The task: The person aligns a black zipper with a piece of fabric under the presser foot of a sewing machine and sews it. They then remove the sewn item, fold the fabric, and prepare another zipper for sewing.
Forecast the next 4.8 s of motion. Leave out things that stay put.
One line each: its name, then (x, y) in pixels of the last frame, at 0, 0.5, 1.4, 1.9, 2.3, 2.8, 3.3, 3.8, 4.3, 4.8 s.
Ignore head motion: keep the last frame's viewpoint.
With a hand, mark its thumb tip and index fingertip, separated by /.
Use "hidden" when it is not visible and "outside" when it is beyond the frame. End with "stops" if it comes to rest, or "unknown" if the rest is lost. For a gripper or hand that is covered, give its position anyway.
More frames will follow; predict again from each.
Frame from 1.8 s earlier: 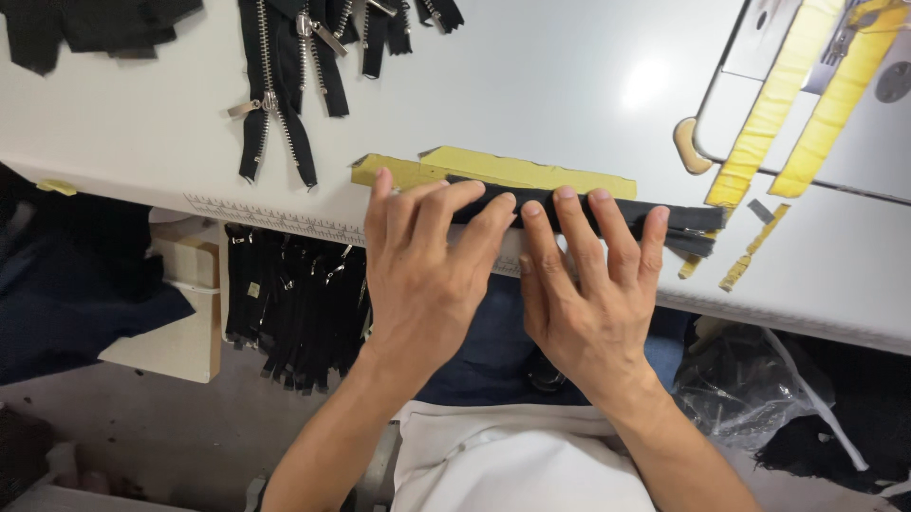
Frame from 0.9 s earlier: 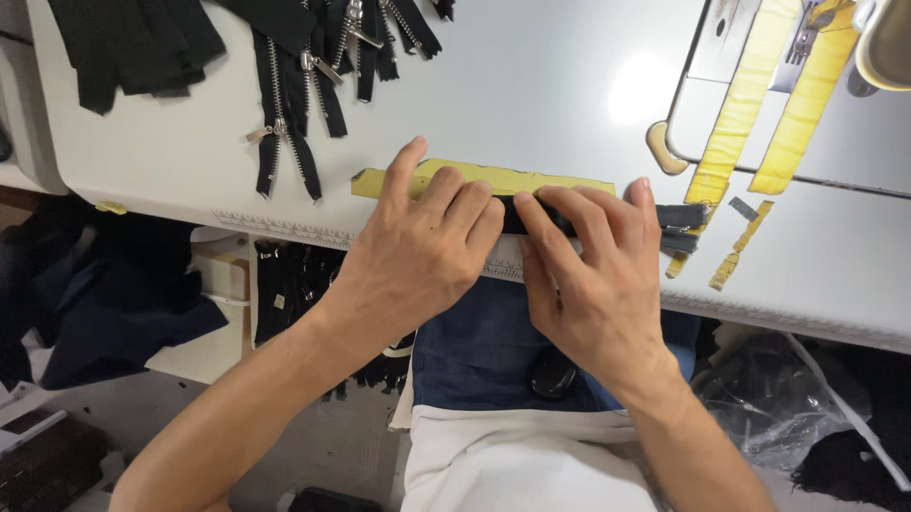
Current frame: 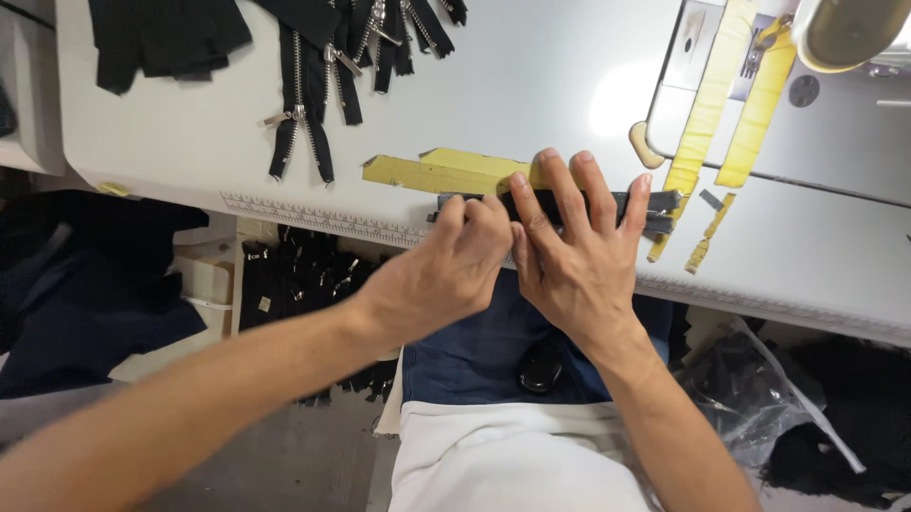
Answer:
black zipper with sewn-on fabric: (555, 210) (548, 202) (587, 208) (585, 204) (567, 218) (572, 283) (612, 294) stops
left hand: (493, 233)/(496, 199) (472, 239)/(479, 200) (501, 216)/(496, 195) (514, 205)/(515, 188) (505, 260)/(502, 235) (573, 266)/(571, 270) (597, 268)/(574, 255) (633, 292)/(634, 280) (604, 284)/(609, 283) (624, 296)/(627, 293)
right hand: (516, 222)/(513, 177) (505, 235)/(503, 196) (595, 259)/(634, 221) (617, 238)/(630, 211) (540, 201)/(543, 201) (606, 282)/(602, 265) (634, 295)/(625, 293) (637, 308)/(641, 306) (648, 304)/(642, 292) (640, 305)/(640, 302)

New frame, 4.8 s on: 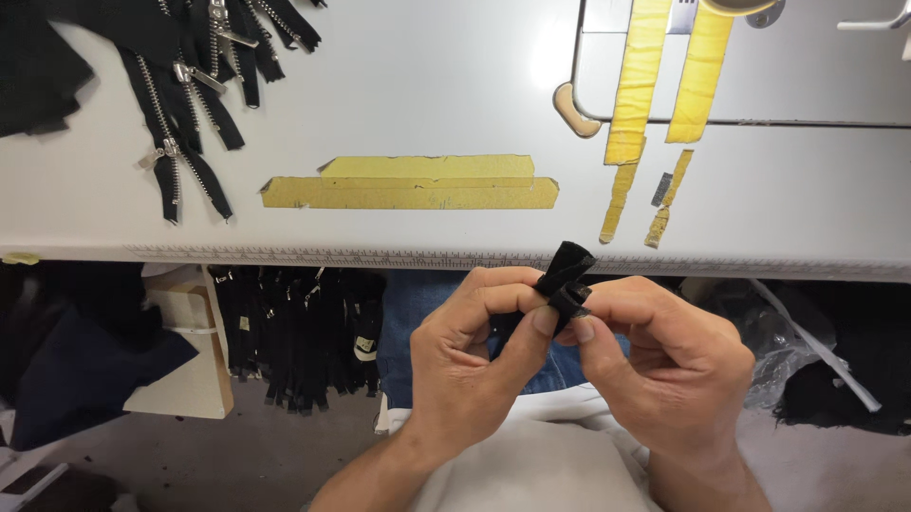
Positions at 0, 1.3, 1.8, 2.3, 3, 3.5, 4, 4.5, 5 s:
black zipper with sewn-on fabric: (541, 310) (554, 305) (568, 298) (493, 269) (490, 286) (472, 262) (507, 250) (496, 276) (194, 382)
left hand: (550, 315)/(553, 311) (565, 312)/(544, 316) (557, 311)/(567, 283) (475, 244)/(497, 240) (453, 238)/(506, 237) (403, 205)/(456, 204) (441, 242)/(470, 204) (480, 275)/(524, 244) (175, 427)/(190, 400)
right hand: (575, 317)/(574, 314) (584, 309)/(593, 297) (598, 276)/(603, 282) (560, 248)/(530, 180) (542, 328)/(523, 348) (567, 315)/(533, 324) (596, 300)/(594, 319) (603, 305)/(596, 323) (171, 345)/(214, 338)

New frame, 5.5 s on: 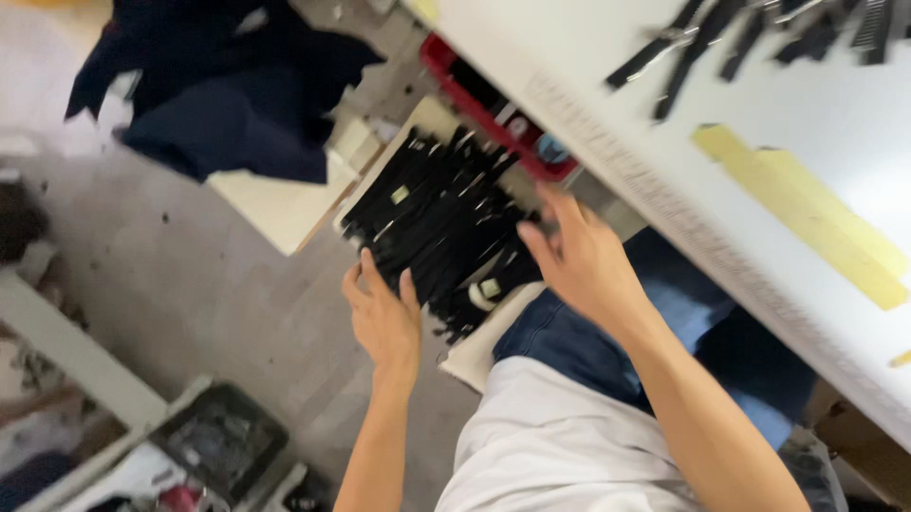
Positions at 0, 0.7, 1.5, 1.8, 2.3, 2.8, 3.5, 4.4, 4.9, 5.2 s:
black zipper with silver teeth: hidden outside (827, 251) outside outside (901, 272) (889, 270) outside stops
black fabric strip: hidden outside outside outside outside outside outside outside (865, 122) (878, 316)
left hand: (404, 274)/(364, 254) (756, 27)/(755, 15) (856, 307)/(857, 294) (886, 292)/outside (898, 268)/outside (874, 273)/(902, 252) outside (740, 9)/outside outside outside
right hand: (524, 231)/(543, 188) (763, 381)/(747, 352) (903, 314)/outside outside outside outside outside (818, 391)/(817, 373) outside outside/(891, 351)

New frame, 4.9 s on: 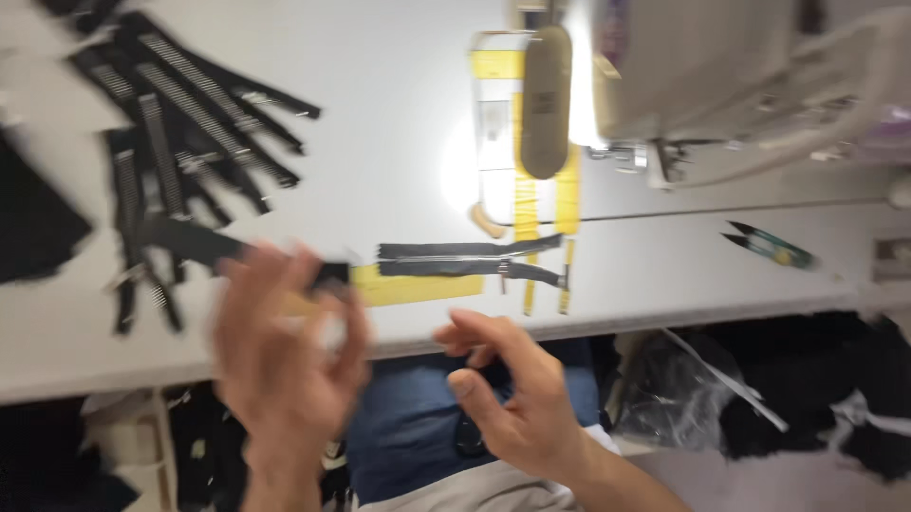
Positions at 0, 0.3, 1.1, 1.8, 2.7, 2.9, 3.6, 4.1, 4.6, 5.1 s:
black fabric strip: (249, 256) (473, 298) (455, 309) (465, 277) stops
left hand: (351, 298)/(331, 301) (541, 340)/(519, 324) (538, 345)/(527, 290) (409, 276)/(409, 275) (379, 297)/(401, 276) (383, 311)/(401, 279) (419, 322)/(438, 276) (409, 326)/(413, 282) (499, 319)/(470, 269) (483, 317)/(452, 271)
right hand: (459, 377)/(457, 317) (542, 308)/(526, 294) (535, 331)/(532, 319) (566, 266)/(553, 257) (570, 282)/(552, 272) (575, 297)/(554, 273) (569, 315)/(512, 272) (567, 318)/(521, 269) (569, 309)/(504, 265) (581, 320)/(522, 264)

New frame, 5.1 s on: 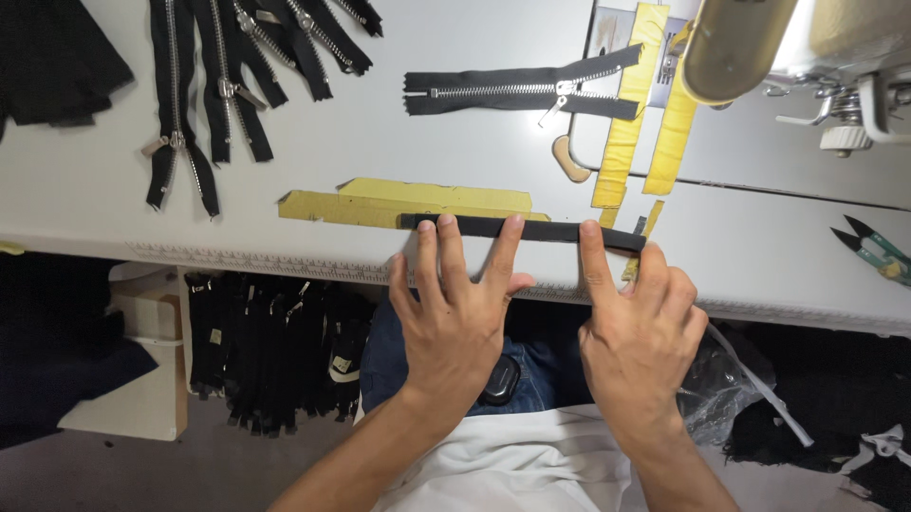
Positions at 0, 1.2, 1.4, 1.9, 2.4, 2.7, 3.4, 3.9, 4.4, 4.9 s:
black fabric strip: (522, 230) (515, 231) (513, 232) (518, 239) (536, 250) (534, 287) (521, 354) (545, 333) (561, 361) (541, 240)
left hand: (538, 275)/(517, 218) (535, 273)/(518, 224) (491, 272)/(469, 221) (607, 231)/(604, 233) (611, 260)/(608, 261) (573, 296)/(572, 296) (553, 356)/(549, 343) (526, 358)/(524, 329) (510, 375)/(508, 380) (540, 259)/(538, 219)
right hand: (642, 299)/(593, 225) (615, 306)/(593, 231) (625, 298)/(614, 232) (615, 291)/(614, 256) (668, 287)/(693, 231) (647, 270)/(632, 282) (585, 360)/(582, 325) (666, 349)/(661, 323) (672, 380)/(675, 354) (661, 251)/(664, 228)

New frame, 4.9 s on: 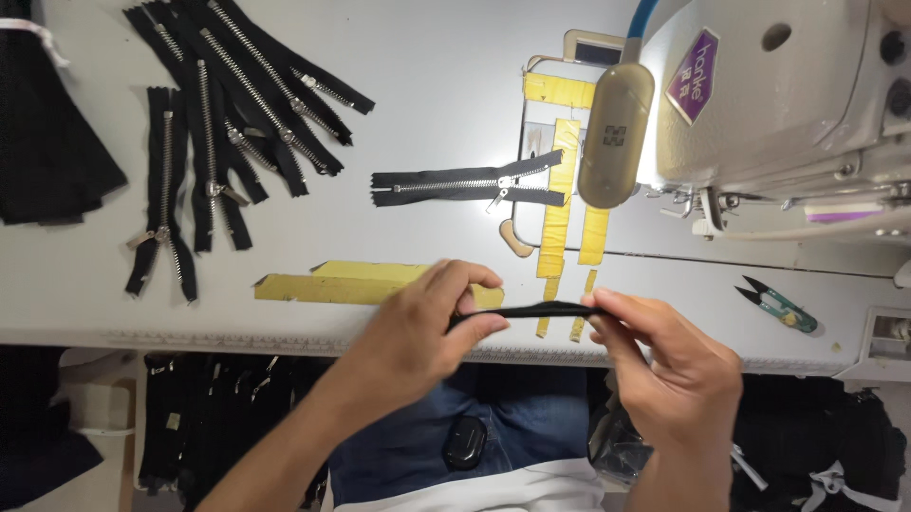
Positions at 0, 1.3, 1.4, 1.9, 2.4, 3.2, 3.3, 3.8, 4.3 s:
black zipper with silver teeth: (468, 185) (500, 203) (502, 218) (499, 236) (497, 236) (484, 240) (481, 243) (484, 233) (486, 229)
black fabric strip: (498, 311) (471, 209) (486, 220) (499, 242) (492, 239) (477, 252) stops
left hand: (499, 328)/(495, 292) (550, 209)/(541, 215) (587, 219)/(559, 219) (584, 227)/(572, 220) (582, 229)/(578, 223) (573, 240)/(561, 235) (576, 240)/(566, 233) (565, 221)/(572, 228) (569, 222)/(575, 232)
right hand: (597, 317)/(596, 298) (583, 254)/(575, 239) (592, 262)/(579, 250) (624, 245)/(624, 237) (618, 237)/(611, 229) (595, 240)/(591, 231) (594, 237)/(591, 230) (599, 236)/(602, 233) (599, 233)/(604, 225)

